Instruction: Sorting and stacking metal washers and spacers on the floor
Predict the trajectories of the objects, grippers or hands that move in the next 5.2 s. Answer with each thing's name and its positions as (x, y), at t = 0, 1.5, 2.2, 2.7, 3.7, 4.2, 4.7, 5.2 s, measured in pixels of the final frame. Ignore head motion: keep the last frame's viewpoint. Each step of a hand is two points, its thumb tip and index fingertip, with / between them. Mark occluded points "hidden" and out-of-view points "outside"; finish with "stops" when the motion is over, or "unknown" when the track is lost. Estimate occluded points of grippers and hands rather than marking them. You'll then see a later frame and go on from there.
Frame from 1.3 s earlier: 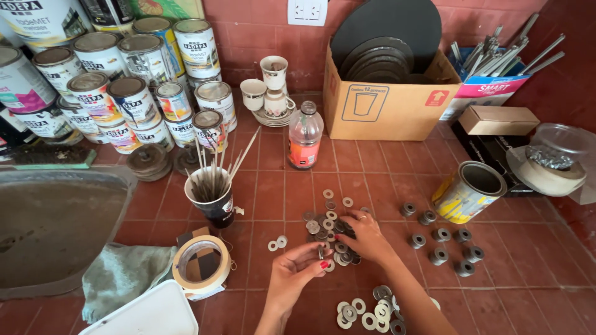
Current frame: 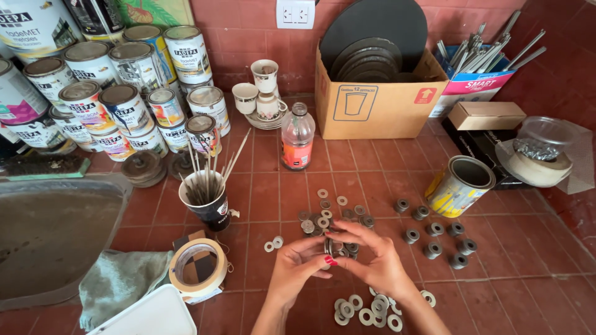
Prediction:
dark metal washer: hidden (349, 253) (351, 237) (330, 254) hidden hidden hidden hidden
gray metal washer: (367, 221) (367, 221) (367, 221) (367, 221) (362, 213) (362, 211) (349, 224) (325, 250)
right hand: (333, 262)/(336, 223) (348, 242)/(348, 234) (351, 251)/(360, 233) (336, 270)/(337, 241) (363, 216)/(368, 207) (359, 215)/(365, 208) (353, 228)/(352, 217) (339, 263)/(328, 255)

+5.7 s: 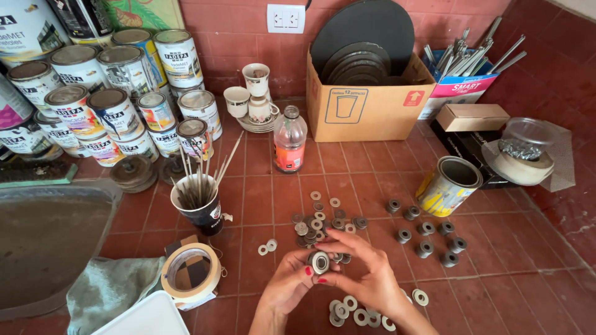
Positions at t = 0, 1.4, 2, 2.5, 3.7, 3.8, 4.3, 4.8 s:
stack of metal washers: (319, 262) (343, 296) (346, 304) (334, 300) (311, 264) (316, 263) (330, 257) (351, 234)
gray steel washer: (360, 222) (360, 222) (360, 222) (360, 222) (360, 222) (360, 222) (365, 218) (411, 217)
left hand: (315, 270)/(329, 256) (352, 315)/(351, 280) (353, 324)/(352, 285) (342, 318)/(344, 286) (319, 279)/(316, 254) (325, 277)/(320, 254) (339, 268)/(334, 246) (362, 247)/(354, 225)
right hand: (319, 280)/(327, 231) (347, 309)/(341, 284) (353, 311)/(351, 289) (340, 311)/(336, 286) (370, 232)/(370, 224) (366, 229)/(367, 218) (361, 224)/(364, 212) (408, 226)/(392, 204)

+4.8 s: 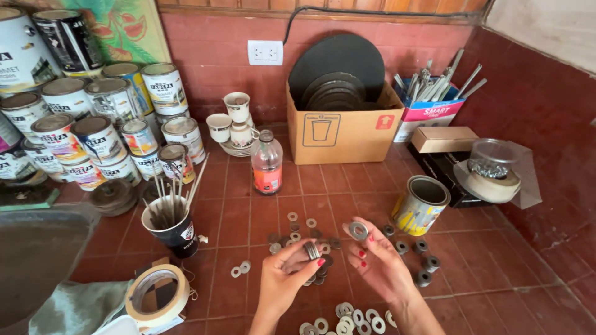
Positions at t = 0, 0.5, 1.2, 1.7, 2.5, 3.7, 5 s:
stack of metal washers: (312, 250) (327, 252) (327, 260) (325, 256) (319, 260) (325, 267) (304, 260)
gray steel washer: (359, 230) (334, 251) hidden hidden hidden hidden hidden
left hand: (322, 263)/(316, 241) (328, 265)/(327, 242) (334, 274)/(336, 253) (330, 271)/(332, 246) (327, 277)/(327, 251) (329, 281)/(333, 264) (313, 272)/(309, 254)
right hand: (367, 241)/(354, 221) (337, 267)/(340, 233) (328, 276)/(326, 250) (326, 269)/(325, 246) (374, 260)/(370, 243) (328, 286)/(321, 256) (336, 248)/(337, 233)

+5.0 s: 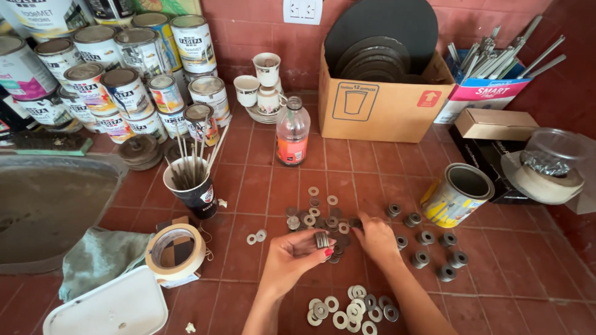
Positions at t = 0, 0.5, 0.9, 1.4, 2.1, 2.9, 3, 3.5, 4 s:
stack of metal washers: (322, 240) (326, 234) (331, 240) (342, 239) (331, 228) (333, 220) (332, 220) (327, 220) (326, 229)
left hand: (331, 254)/(328, 234) (334, 246)/(334, 228) (335, 251)/(337, 233) (347, 251)/(349, 235) (339, 239)/(336, 221) (339, 232)/(337, 214) (338, 230)/(339, 215) (334, 231)/(334, 215) (335, 240)/(332, 223)
right hand: (356, 229)/(359, 214) (349, 243)/(376, 199) (338, 258)/(340, 220) (339, 254)/(333, 228) (355, 230)/(353, 213) (346, 234)/(370, 198) (344, 235)/(366, 199) (371, 207)/(378, 186) (344, 216)/(340, 211)

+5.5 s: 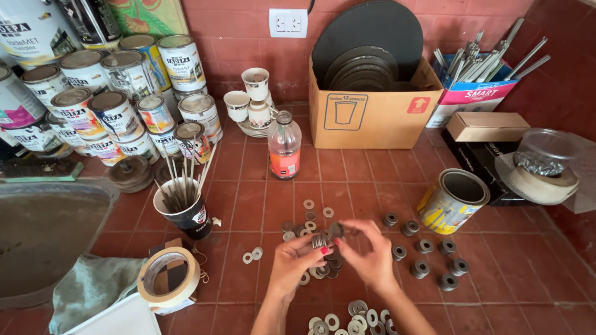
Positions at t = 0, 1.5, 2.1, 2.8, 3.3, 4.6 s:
stack of metal washers: (320, 241) (321, 247) (332, 253) (347, 256) (369, 235) (362, 249)
left hand: (324, 251)/(322, 234) (322, 250)/(329, 242) (330, 255)/(334, 253) (333, 254)/(349, 253) (339, 285)/(349, 275) (346, 290)/(342, 261)
right hand: (340, 242)/(343, 222) (332, 260)/(334, 249) (339, 266)/(333, 233) (351, 273)/(337, 264) (367, 245)/(360, 243) (355, 262)/(348, 243)

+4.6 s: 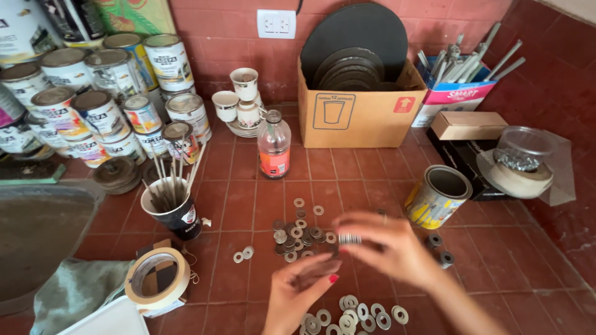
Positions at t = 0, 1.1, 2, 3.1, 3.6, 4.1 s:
stack of metal washers: (349, 239) (368, 233) hidden (364, 233) stops
shiny silver washer: hidden hidden (279, 238) (291, 232) (323, 242) (340, 296)
left hand: (336, 282)/(330, 254) (298, 298)/(292, 282) (283, 249)/(281, 234) (293, 236)/(292, 226) (318, 244)/(313, 233) (307, 262)/(306, 251)
right hand: (343, 253)/(336, 234) (374, 237)/(365, 237) (353, 239)/(345, 219) (350, 277)/(345, 261) (337, 257)/(332, 243) (341, 295)/(337, 287)

